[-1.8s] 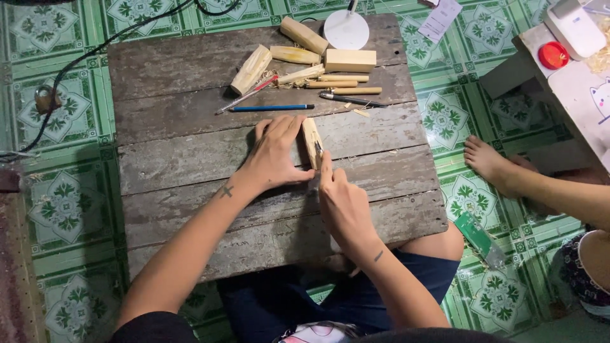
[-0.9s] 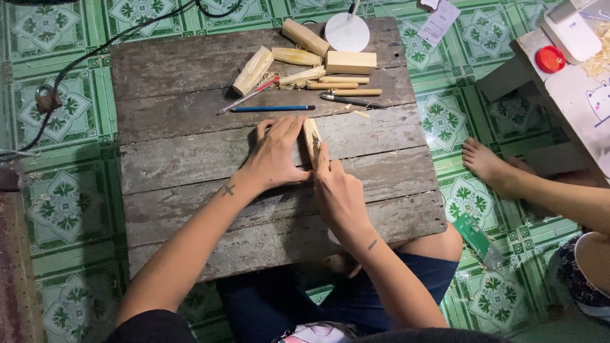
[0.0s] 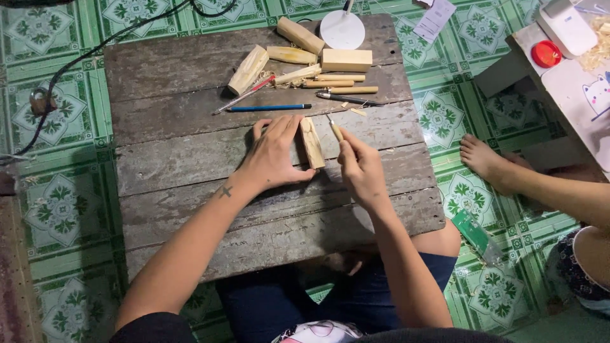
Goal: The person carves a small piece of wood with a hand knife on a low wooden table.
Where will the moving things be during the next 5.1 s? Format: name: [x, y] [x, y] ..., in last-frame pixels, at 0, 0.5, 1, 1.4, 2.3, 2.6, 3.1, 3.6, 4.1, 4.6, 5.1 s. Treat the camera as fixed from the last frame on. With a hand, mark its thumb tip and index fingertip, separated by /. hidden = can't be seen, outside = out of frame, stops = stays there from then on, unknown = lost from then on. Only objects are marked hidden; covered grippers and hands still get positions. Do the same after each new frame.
wooden-handled carving knife: [337, 133] [331, 115] [323, 117] [400, 114] [328, 147] [330, 146] [329, 147] [327, 145] [324, 142] [327, 144] [328, 146]
right hand: [345, 145]/[332, 129] [319, 134]/[338, 133] [319, 128]/[319, 129] [402, 124]/[395, 114] [335, 160]/[333, 140] [338, 157]/[333, 136] [334, 160]/[333, 142] [332, 163]/[332, 141] [326, 160]/[328, 135] [332, 162]/[331, 141] [330, 164]/[330, 144]

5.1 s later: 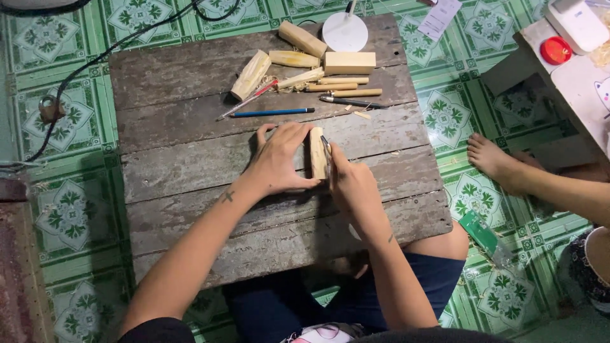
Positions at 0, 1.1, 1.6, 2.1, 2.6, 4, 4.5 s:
right hand: [331, 168]/[331, 147] [330, 166]/[331, 144] [328, 161]/[329, 136] [339, 149]/[334, 134] [339, 169]/[332, 149] [338, 162]/[332, 144] [333, 168]/[328, 148]

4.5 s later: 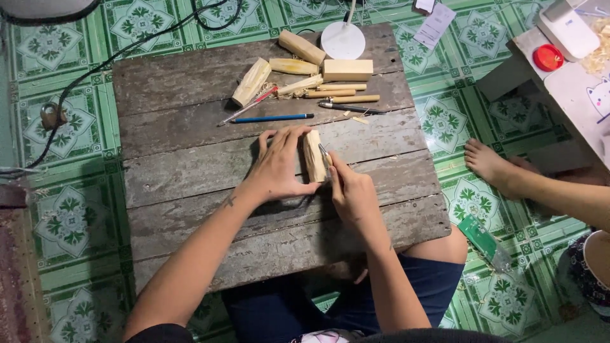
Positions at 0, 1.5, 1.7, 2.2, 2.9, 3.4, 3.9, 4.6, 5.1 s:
right hand: [333, 171]/[327, 151] [320, 190]/[332, 151] [321, 190]/[332, 151] [318, 186]/[330, 144] [311, 186]/[329, 149] [326, 184]/[333, 151] [326, 188]/[332, 156] [321, 188]/[331, 154] [320, 187]/[331, 155]

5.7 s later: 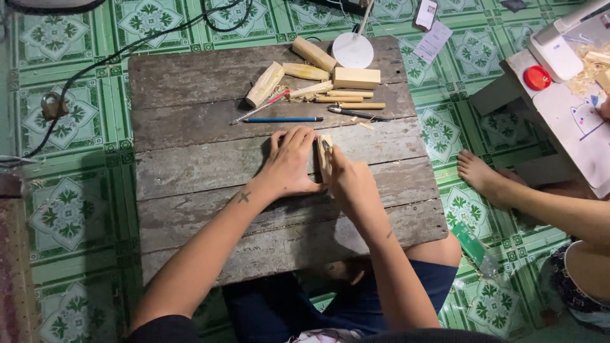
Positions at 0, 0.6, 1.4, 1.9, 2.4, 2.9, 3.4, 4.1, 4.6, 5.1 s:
partly carved pale wood block: [325, 159] [325, 159] [327, 162] [326, 162] [327, 162] [325, 159] [312, 138] [302, 122] [299, 122] [291, 119]
wooden-handled carving knife: [328, 151] [328, 152] [331, 158] [330, 156] [330, 157] [335, 154] [336, 128] [324, 127] [314, 127] [312, 130]
left hand: [324, 188]/[316, 140] [324, 189]/[317, 140] [324, 191]/[319, 143] [327, 193]/[318, 143] [325, 190]/[317, 142] [323, 188]/[314, 138] [318, 167]/[295, 113] [321, 124]/[296, 93] [321, 122]/[299, 101] [309, 118]/[288, 101]
right hand: [330, 171]/[332, 146] [325, 184]/[337, 152] [333, 184]/[338, 155] [326, 187]/[339, 154] [336, 188]/[339, 152] [347, 157]/[333, 152] [346, 131]/[331, 126] [329, 132]/[317, 129] [321, 136]/[311, 127] [320, 138]/[319, 103]

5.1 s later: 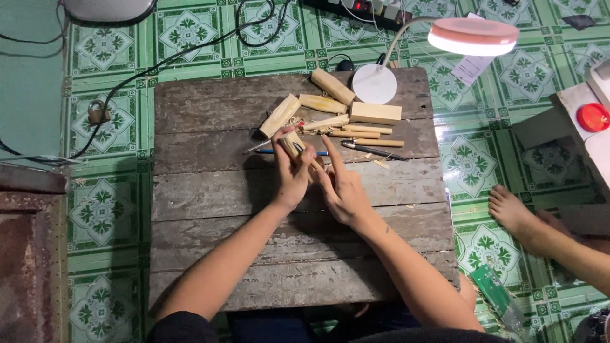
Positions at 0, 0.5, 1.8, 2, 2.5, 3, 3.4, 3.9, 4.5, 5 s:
partly carved pale wood block: [295, 149] [294, 150] [306, 156] [307, 153] [324, 141] [330, 148] [336, 151] [318, 149] [308, 140] [305, 139]
wooden-handled carving knife: [314, 163] [312, 162] [331, 147] [345, 145] [361, 141] [375, 136] [387, 134] [356, 128] [321, 148] [317, 149]
left hand: [312, 149]/[293, 129] [317, 149]/[294, 131] [302, 145]/[303, 127] [296, 142]/[298, 124] [315, 138]/[300, 122] [340, 153]/[317, 141] [346, 167]/[345, 138] [327, 154]/[315, 126] [333, 142]/[320, 127] [327, 142]/[314, 131]
right hand: [322, 172]/[323, 135] [320, 172]/[310, 141] [341, 159]/[325, 143] [348, 153]/[338, 143] [333, 156]/[338, 134] [344, 148]/[345, 132] [352, 149]/[354, 132] [361, 138]/[353, 131] [331, 161]/[319, 141] [326, 169]/[321, 145]

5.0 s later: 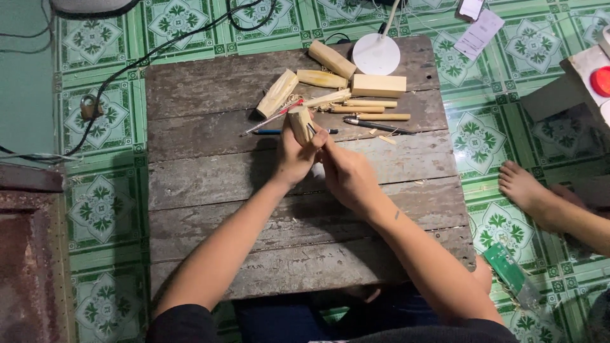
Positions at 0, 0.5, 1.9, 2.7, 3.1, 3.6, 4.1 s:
partly carved pale wood block: [301, 126] [301, 129] [303, 131] [318, 136] [302, 128] stops
wooden-handled carving knife: [314, 134] [312, 134] [314, 129] [329, 119] [315, 133] stops
left hand: [324, 128]/[310, 117] [322, 129]/[312, 125] [323, 123]/[306, 125] [322, 131]/[319, 126] [325, 129]/[312, 116] [324, 129]/[314, 123] [326, 135]/[315, 132]
right hand: [324, 155]/[317, 129] [326, 157]/[320, 128] [324, 155]/[318, 120] [335, 131]/[323, 111] [325, 148]/[314, 124] [329, 154]/[315, 127] [328, 156]/[315, 133]

